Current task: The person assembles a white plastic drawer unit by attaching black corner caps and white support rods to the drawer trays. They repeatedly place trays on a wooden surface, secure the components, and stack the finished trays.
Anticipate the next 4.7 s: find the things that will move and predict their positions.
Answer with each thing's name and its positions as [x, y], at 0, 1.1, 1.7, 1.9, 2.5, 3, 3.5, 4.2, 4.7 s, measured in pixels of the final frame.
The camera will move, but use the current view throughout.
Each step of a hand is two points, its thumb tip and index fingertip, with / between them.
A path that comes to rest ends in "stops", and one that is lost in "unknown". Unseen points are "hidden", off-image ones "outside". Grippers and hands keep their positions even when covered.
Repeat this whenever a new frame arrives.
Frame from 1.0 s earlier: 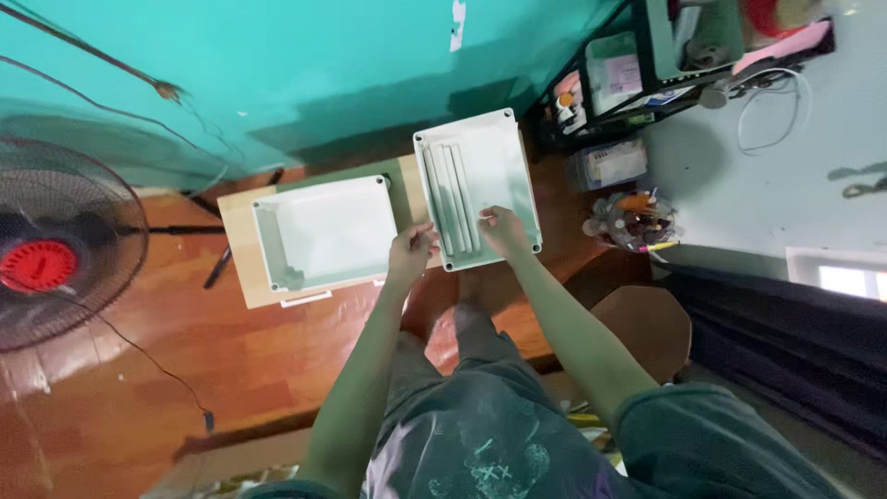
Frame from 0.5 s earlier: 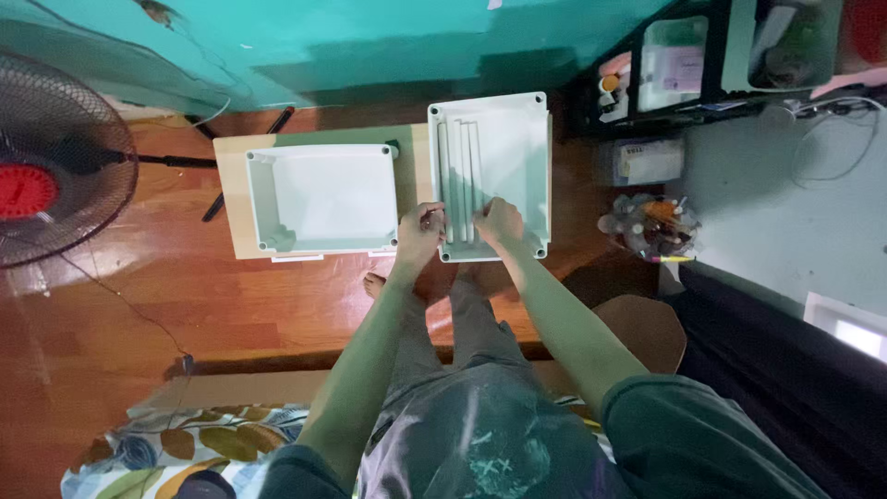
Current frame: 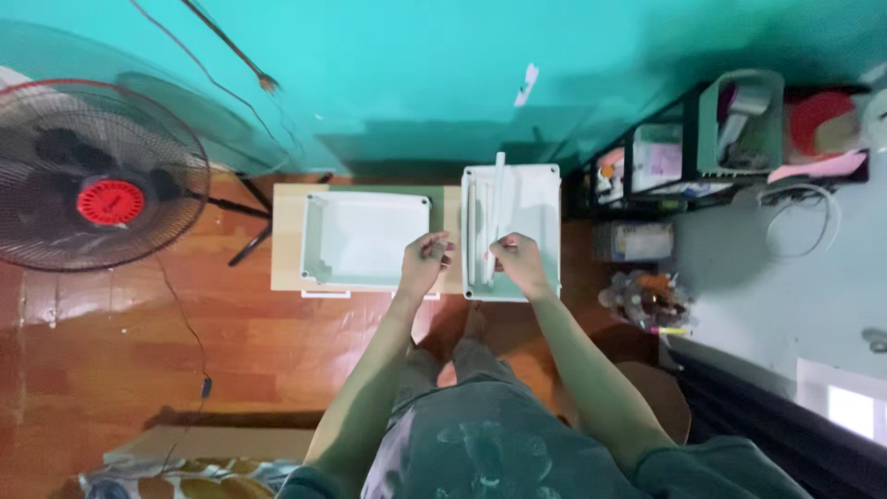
white support rod: [495, 216] [323, 260] [290, 251] [305, 250] [420, 219] [429, 188] [405, 171] [381, 164] [371, 154]
left hand: [442, 241]/[448, 236] [322, 270]/[329, 264] [277, 254]/[282, 240] [291, 253]/[295, 241] [374, 235]/[370, 224] [376, 201]/[378, 178] [370, 191]/[378, 189] [374, 192]/[365, 172] [389, 234]/[346, 191]
right hand: [492, 246]/[494, 249] [351, 300]/[349, 296] [328, 271]/[334, 261] [344, 266]/[349, 258] [424, 215]/[423, 213] [424, 184]/[429, 187] [400, 174]/[402, 170] [371, 170]/[381, 159] [375, 136]/[373, 162]

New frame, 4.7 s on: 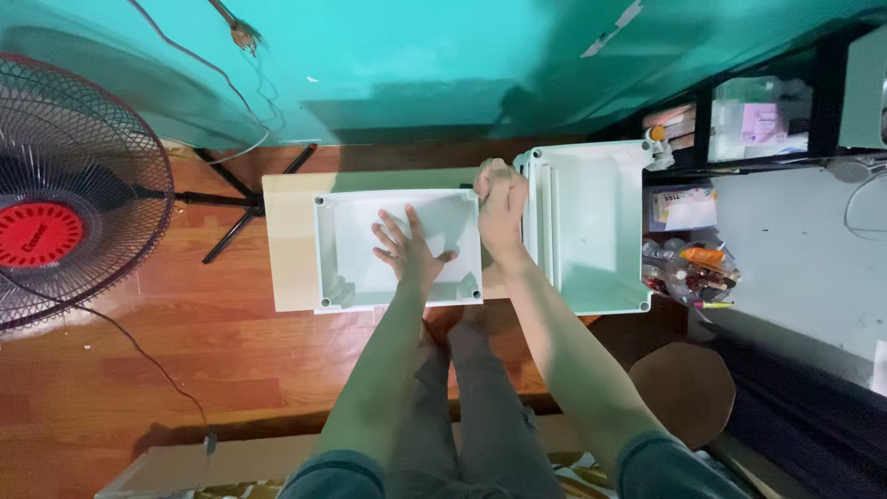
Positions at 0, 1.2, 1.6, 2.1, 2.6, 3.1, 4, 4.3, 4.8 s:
left hand: [457, 254]/[406, 205] [460, 249]/[406, 204] [462, 247]/[411, 201] [440, 216]/[424, 193] [433, 204]/[420, 181] [464, 247]/[422, 209] stops
right hand: [499, 164]/[489, 195] [453, 185]/[469, 199] [462, 151]/[468, 186] [444, 184]/[470, 201] [456, 171]/[468, 180] [479, 153]/[478, 189] [455, 194]/[475, 208] [487, 149]/[485, 184] [472, 165]/[479, 196]

